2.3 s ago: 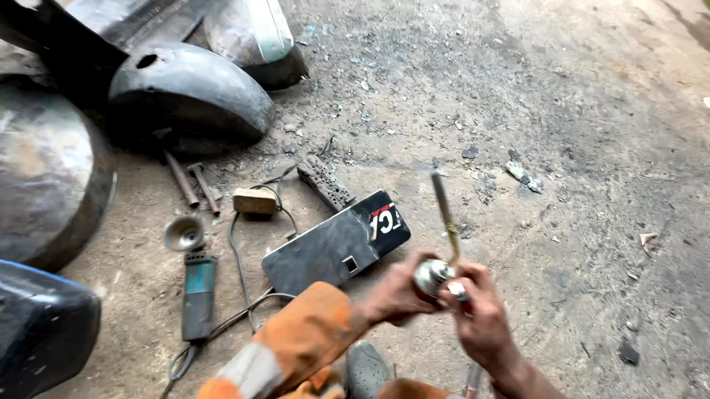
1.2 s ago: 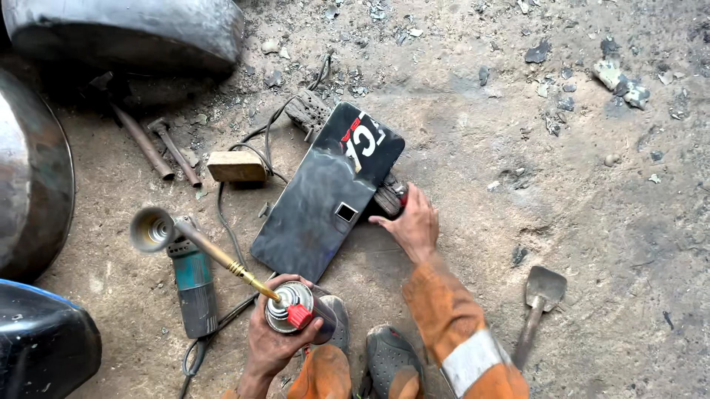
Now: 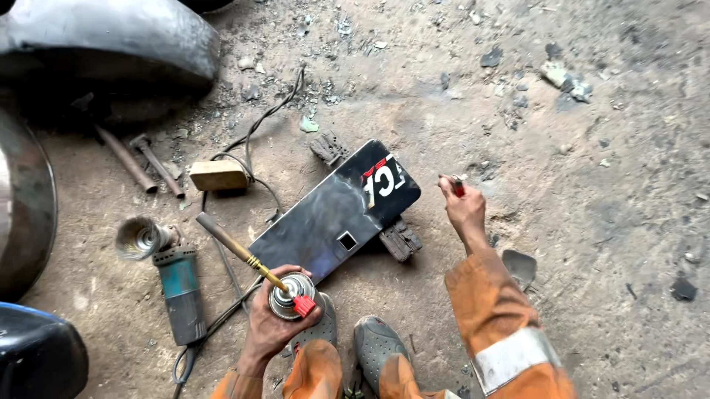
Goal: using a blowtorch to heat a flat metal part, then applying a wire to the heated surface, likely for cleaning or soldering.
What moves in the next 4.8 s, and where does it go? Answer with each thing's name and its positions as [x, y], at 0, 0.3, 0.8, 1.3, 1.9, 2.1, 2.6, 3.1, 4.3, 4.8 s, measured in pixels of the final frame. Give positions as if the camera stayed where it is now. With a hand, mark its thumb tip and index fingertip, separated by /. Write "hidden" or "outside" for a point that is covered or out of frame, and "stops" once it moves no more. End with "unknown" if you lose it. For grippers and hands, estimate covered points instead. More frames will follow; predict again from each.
gas canister blowtorch with brass nozzle: [293, 297] [285, 318] [361, 332] [363, 364] [357, 356] [349, 362] [355, 368] [357, 355] [438, 350] [437, 351]
red cigarette lighter: [457, 186] [435, 194] [408, 346] [377, 387] [377, 369] [412, 325] [404, 271] [435, 276] [486, 309] [486, 309]
left hand: [321, 310]/[300, 271] [315, 331]/[293, 291] [370, 360]/[377, 313] [368, 389]/[381, 356] [364, 382]/[374, 344] [364, 376]/[372, 337] [358, 397]/[371, 361] [365, 382]/[378, 349] [425, 333]/[432, 319] [424, 333]/[429, 321]
right hand: [443, 180]/[442, 195] [420, 193]/[422, 194] [380, 363]/[380, 324] [376, 387]/[357, 361] [362, 382]/[358, 339] [407, 334]/[397, 328] [414, 267]/[406, 289] [435, 275]/[429, 289] [419, 361]/[442, 320] [419, 363]/[441, 322]

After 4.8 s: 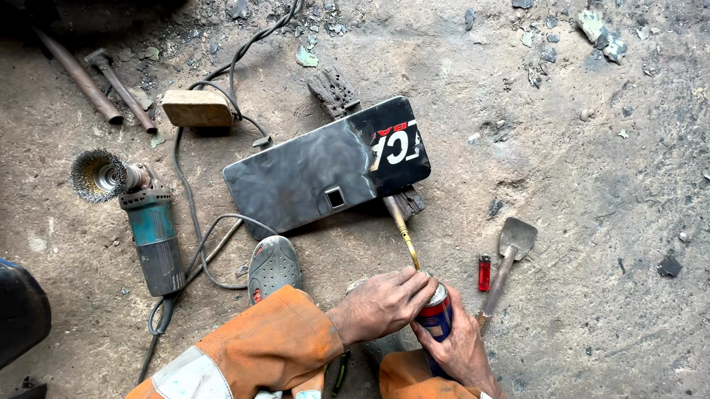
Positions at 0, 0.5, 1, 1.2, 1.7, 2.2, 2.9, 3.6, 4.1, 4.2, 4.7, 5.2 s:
gas canister blowtorch with brass nozzle: [434, 314] [434, 317] [431, 311] [431, 310] [432, 311] [429, 310] [435, 306] [442, 303] [436, 302] [435, 303] [442, 302] [447, 300]
left hand: [424, 297]/[430, 285] [425, 298]/[430, 291] [423, 293]/[425, 289] [421, 292]/[425, 287] [423, 293]/[427, 288] [421, 292]/[425, 286] [422, 292]/[434, 280] [422, 293]/[440, 275] [420, 291]/[434, 278] [420, 291]/[432, 279] [417, 296]/[441, 274] [422, 296]/[446, 272]
right hand: [412, 323]/[437, 285] [411, 328]/[436, 290] [410, 320]/[430, 280] [409, 319]/[429, 280] [411, 319]/[432, 281] [408, 321]/[428, 280] [412, 315]/[436, 276] [419, 310]/[446, 274] [413, 313]/[438, 275] [412, 313]/[437, 277] [418, 310]/[444, 276] [423, 305]/[450, 272]

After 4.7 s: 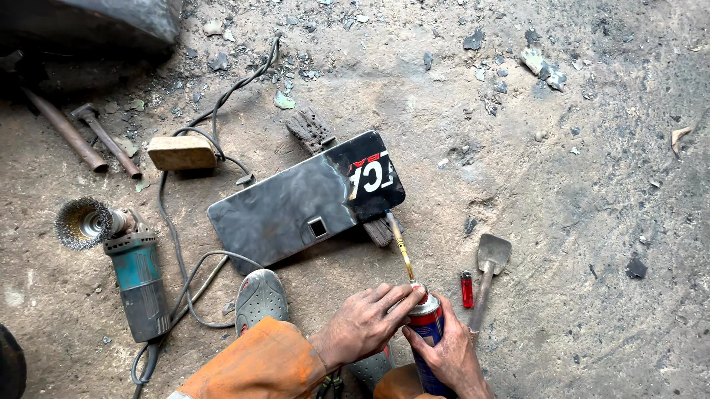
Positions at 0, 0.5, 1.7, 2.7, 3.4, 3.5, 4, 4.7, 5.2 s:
gas canister blowtorch with brass nozzle: [425, 319] [429, 316] [432, 312] [415, 309] [411, 311] stops
left hand: [400, 315]/[420, 291] [404, 314]/[424, 289] [406, 316]/[426, 285] [392, 305]/[405, 282] [391, 302]/[400, 288] [394, 303]/[399, 289] [393, 302]/[395, 290] [390, 300]/[396, 284] [388, 298]/[392, 286]
right hand: [403, 330]/[426, 294] [407, 324]/[431, 290] [409, 316]/[432, 285] [396, 316]/[416, 278] [392, 324]/[412, 283] [392, 326]/[410, 285] [389, 328]/[405, 287] stops

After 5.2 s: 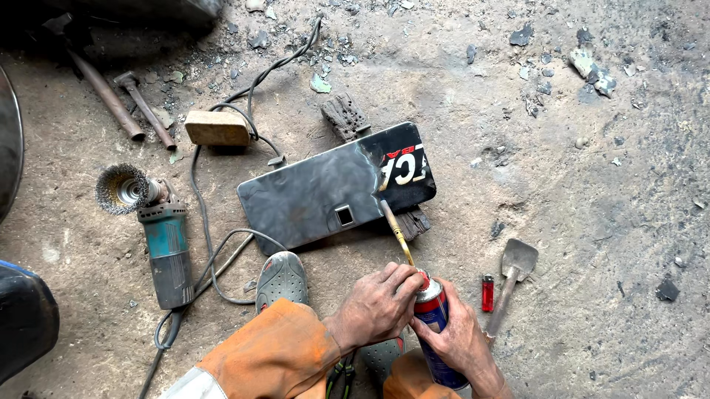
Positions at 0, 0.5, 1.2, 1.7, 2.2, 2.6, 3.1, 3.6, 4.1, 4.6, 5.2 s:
gas canister blowtorch with brass nozzle: [432, 306] [437, 321] [436, 320] [432, 312] [433, 312] [432, 313] [431, 311] [431, 310] [437, 322] [440, 327] [446, 322]
left hand: [416, 294]/[421, 282] [427, 303]/[423, 300] [426, 303]/[425, 296] [420, 298]/[420, 289] [424, 295]/[428, 281] [423, 295]/[425, 283] [422, 293]/[425, 281] [418, 294]/[425, 281] [428, 304]/[429, 291] [431, 311]/[433, 298] [430, 315]/[440, 291]
right hand: [409, 319]/[427, 279] [416, 334]/[433, 294] [415, 334]/[433, 291] [410, 326]/[427, 286] [412, 326]/[430, 282] [410, 326]/[427, 283] [409, 324]/[426, 281] [407, 322]/[425, 280] [416, 335]/[432, 293] [420, 342]/[434, 297] [425, 335]/[443, 295]

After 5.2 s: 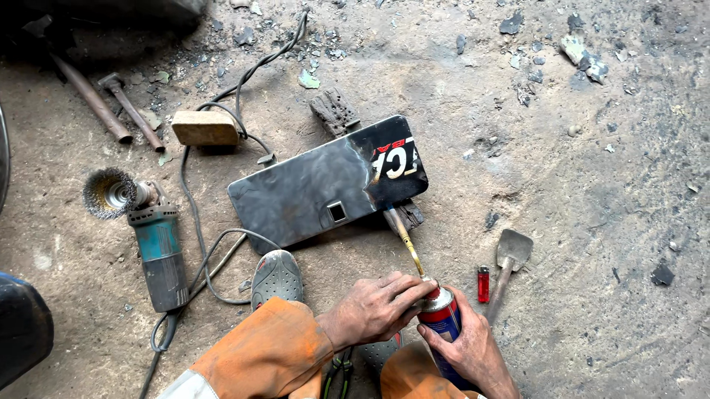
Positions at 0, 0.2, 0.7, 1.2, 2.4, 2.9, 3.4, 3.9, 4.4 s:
gas canister blowtorch with brass nozzle: [440, 315] [447, 311] [456, 305] [461, 290] [450, 284] [444, 286] [435, 289] [431, 286] [436, 281]
left hand: [424, 308]/[432, 284] [421, 312]/[438, 286] [317, 281]/[319, 279] [309, 275]/[310, 273] stops
right hand: [421, 328]/[438, 287] [427, 321]/[448, 281] [439, 309]/[458, 279] [445, 294]/[462, 265] [434, 287]/[450, 256] [426, 292]/[444, 259] [417, 295]/[432, 257] [413, 293]/[430, 256] [417, 287]/[434, 255]

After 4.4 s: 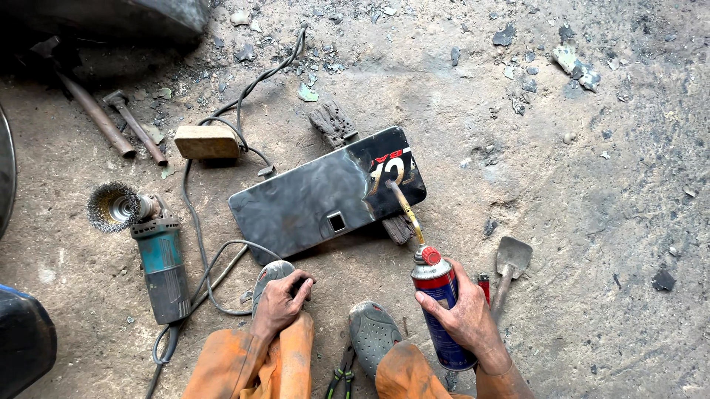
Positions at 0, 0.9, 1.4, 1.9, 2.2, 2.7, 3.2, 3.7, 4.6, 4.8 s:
gas canister blowtorch with brass nozzle: [437, 288] [452, 280] [451, 272] [439, 273] [434, 274] [425, 277] [422, 284] [425, 297] [427, 286] [424, 279]
right hand: [419, 294]/[435, 263] [435, 280]/[453, 251] [433, 273]/[449, 250] [421, 275]/[438, 244] [417, 276]/[433, 243] [407, 282]/[423, 248] [403, 291]/[419, 255] [405, 306]/[421, 269] [407, 294]/[424, 258] [405, 286]/[422, 251]

